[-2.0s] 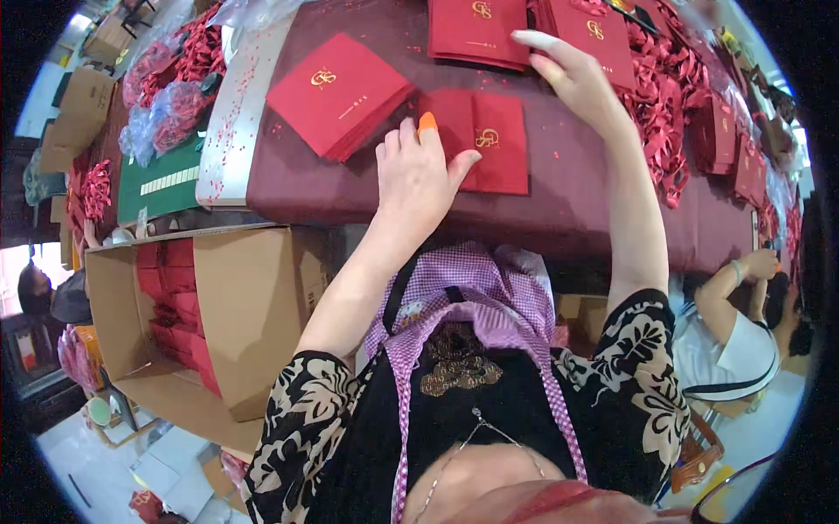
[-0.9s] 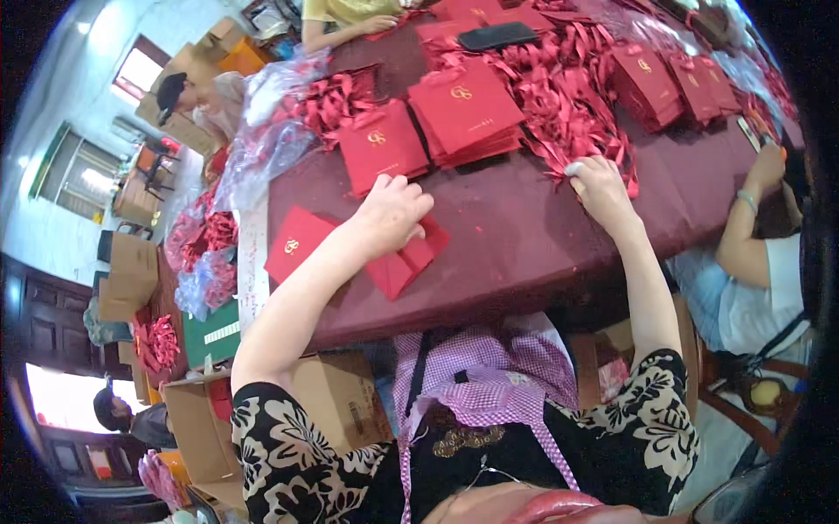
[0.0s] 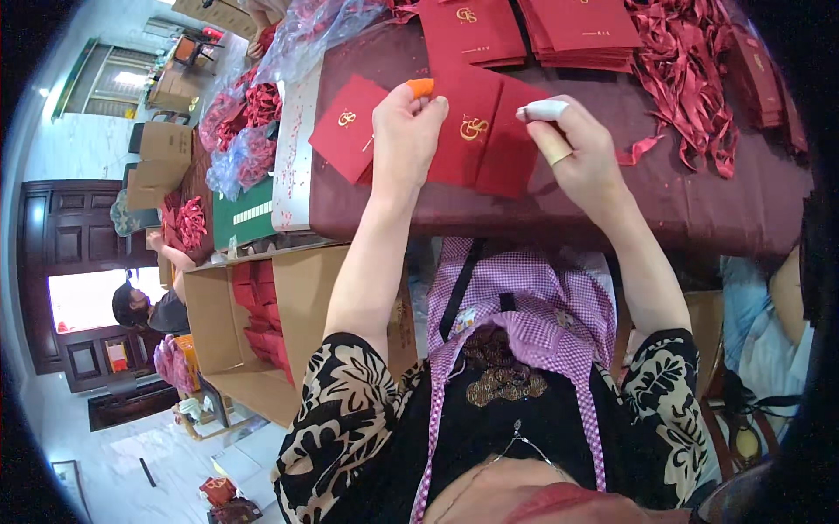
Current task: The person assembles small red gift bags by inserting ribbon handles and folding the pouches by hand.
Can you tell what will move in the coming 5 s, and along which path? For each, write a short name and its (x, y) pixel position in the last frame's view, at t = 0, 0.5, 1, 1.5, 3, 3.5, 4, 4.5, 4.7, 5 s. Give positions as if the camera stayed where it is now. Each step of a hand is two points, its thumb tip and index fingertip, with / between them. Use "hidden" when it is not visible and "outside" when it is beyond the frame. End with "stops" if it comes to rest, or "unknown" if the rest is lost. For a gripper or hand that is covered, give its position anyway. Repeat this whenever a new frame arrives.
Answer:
red paper gift bag with gold logo: (480, 131) (492, 145) (502, 152) (515, 159) (522, 176) (525, 181) (526, 186) (525, 196) (525, 198) (530, 203)
red satin ribbon handle: (634, 152) (619, 161) (621, 157) (622, 160) (629, 163) (632, 157) (619, 162) (614, 169) stops
left hand: (443, 98)/(444, 84) (465, 116)/(466, 100) (476, 120)/(478, 104) (487, 127)/(488, 114) (487, 148)/(488, 127) (485, 152)/(490, 136) (495, 154)/(496, 137) (498, 154)/(501, 146) (504, 161)/(505, 151) (507, 161)/(511, 149)
right hand: (533, 125)/(529, 110) (510, 120)/(508, 106) (519, 122)/(516, 105) (516, 122)/(514, 114) (516, 123)/(515, 113) (527, 133)/(520, 122) (514, 143)/(512, 134) (517, 146)/(517, 141) (522, 150)/(517, 142) (528, 150)/(525, 139)

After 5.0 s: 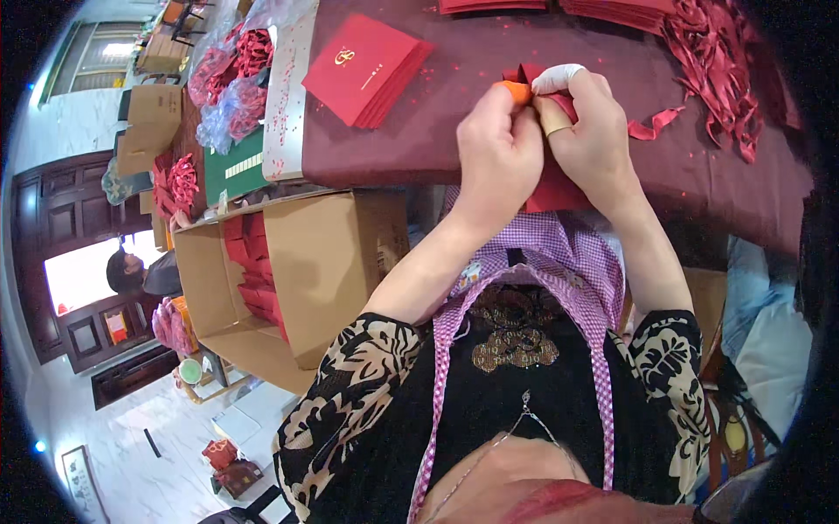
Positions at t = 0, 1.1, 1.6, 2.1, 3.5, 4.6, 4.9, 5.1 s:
red paper gift bag with gold logo: (548, 155) (568, 149) (564, 156) (560, 161) (557, 145) (547, 116) (552, 110) (551, 106)
red satin ribbon handle: (642, 130) (670, 119) (571, 96) (569, 92) (579, 97) (572, 66) (558, 71) (558, 68)
left hand: (524, 107)/(529, 95) (533, 106)/(535, 94) (535, 103)/(538, 95) (528, 110)/(528, 108) (497, 125)/(483, 120) (486, 106)/(485, 101) (498, 107)/(498, 98) (503, 110)/(504, 99)
right hand: (548, 98)/(546, 85) (561, 100)/(565, 83) (576, 108)/(537, 74) (563, 112)/(550, 95) (667, 90)/(663, 74) (649, 112)/(652, 92) (553, 134)/(557, 122) (542, 125)/(548, 121)

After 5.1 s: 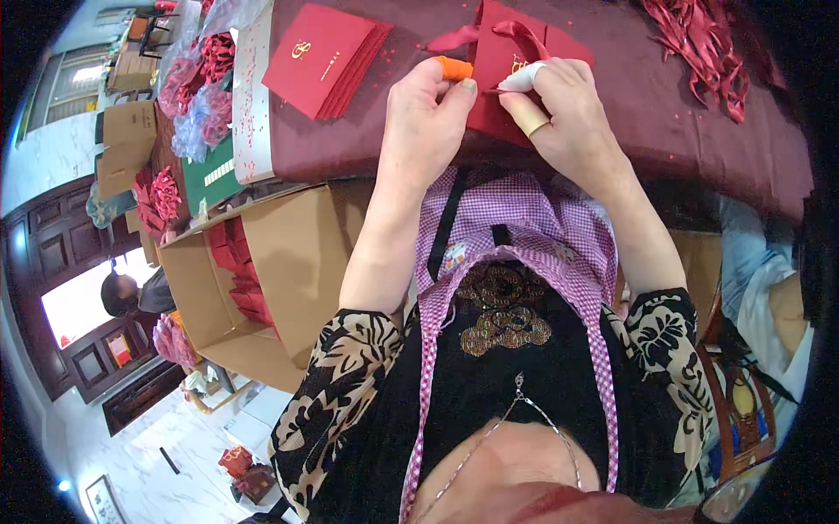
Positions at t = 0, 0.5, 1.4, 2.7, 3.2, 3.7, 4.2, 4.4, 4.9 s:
red paper gift bag with gold logo: (519, 76) (517, 60) (527, 77) (545, 130) (531, 134) (473, 90) (490, 68) (476, 71) (484, 76)
red satin ribbon handle: (522, 35) (520, 32) (535, 42) (545, 92) (541, 96) (459, 37) (392, 17) (397, 21) (406, 30)
left hand: (467, 85)/(468, 73) (472, 83)/(475, 78) (498, 97)/(489, 95) (468, 101)/(477, 85) (501, 114)/(510, 98) (438, 67)/(436, 38) (431, 50)/(424, 41) (425, 55)/(424, 49) (430, 60)/(431, 53)
right hand: (509, 97)/(516, 92) (507, 101)/(513, 97) (519, 115)/(529, 99) (566, 78)/(568, 72) (559, 57)/(558, 67) (541, 160)/(525, 79) (550, 108)/(532, 80) (628, 45)/(636, 13) (674, 93)/(661, 68)

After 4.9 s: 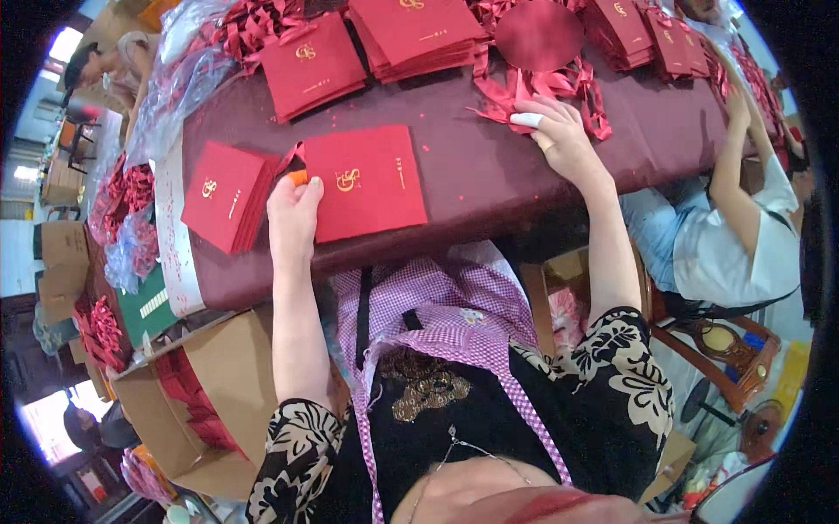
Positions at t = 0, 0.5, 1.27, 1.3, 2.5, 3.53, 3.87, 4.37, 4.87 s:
red paper gift bag with gold logo: (364, 182) (366, 183) (371, 197) (370, 198) (379, 218) (394, 211) (401, 217) (410, 215) (391, 193)
red satin ribbon handle: (292, 155) (292, 157) (286, 153) (285, 153) (299, 161) (321, 155) (327, 156) (330, 181) (316, 181)
red satin ribbon handle: (498, 114) (490, 86) (458, 142) (458, 141) (449, 147) (394, 173) (358, 169) (356, 165) (396, 139)
left hand: (316, 179)/(316, 171) (322, 178)/(317, 170) (332, 193)/(322, 170) (332, 193)/(323, 170) (331, 188)/(329, 175) (349, 184)/(346, 176) (332, 179)/(333, 182) (342, 212)/(331, 204) (337, 200)/(327, 200)
right hand: (537, 132)/(519, 115) (482, 109)/(488, 99) (356, 168)/(351, 154) (354, 168)/(351, 154) (344, 171)/(348, 169) (367, 155)/(357, 138) (374, 157)/(364, 154) (376, 143)/(365, 140) (478, 131)/(465, 118)

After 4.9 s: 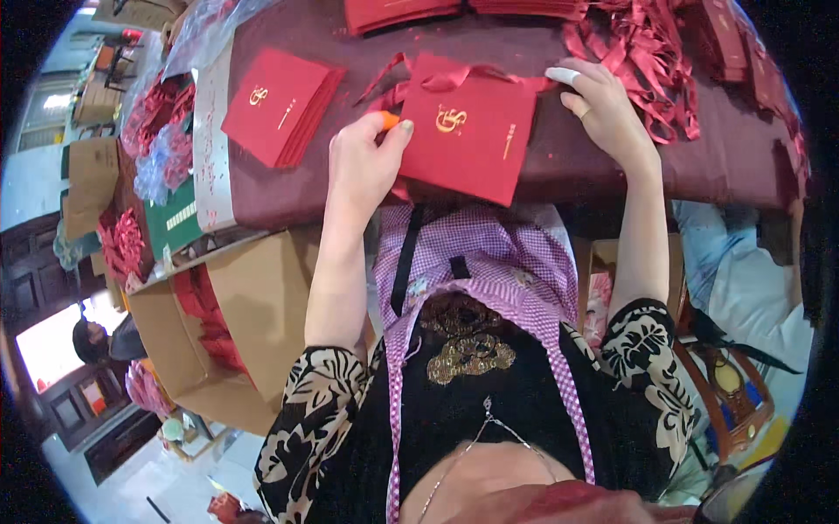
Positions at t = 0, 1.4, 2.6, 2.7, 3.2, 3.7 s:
red paper gift bag with gold logo: (467, 130) (472, 118) (456, 121) (460, 115) (473, 122) (501, 203)
red satin ribbon handle: (385, 101) (403, 90) (402, 87) (409, 85) (399, 95) (430, 178)
red satin ribbon handle: (480, 75) (472, 77) (467, 69) (469, 69) (466, 105) (423, 140)
left hand: (406, 125)/(394, 124) (424, 138)/(422, 119) (426, 144)/(428, 126) (434, 142)/(435, 120) (433, 143)/(433, 133) (366, 117)/(379, 113)
right hand: (569, 88)/(558, 72) (468, 149)/(466, 135) (461, 134)/(466, 128) (469, 131)/(472, 122) (480, 133)/(475, 107) (490, 166)/(498, 155)

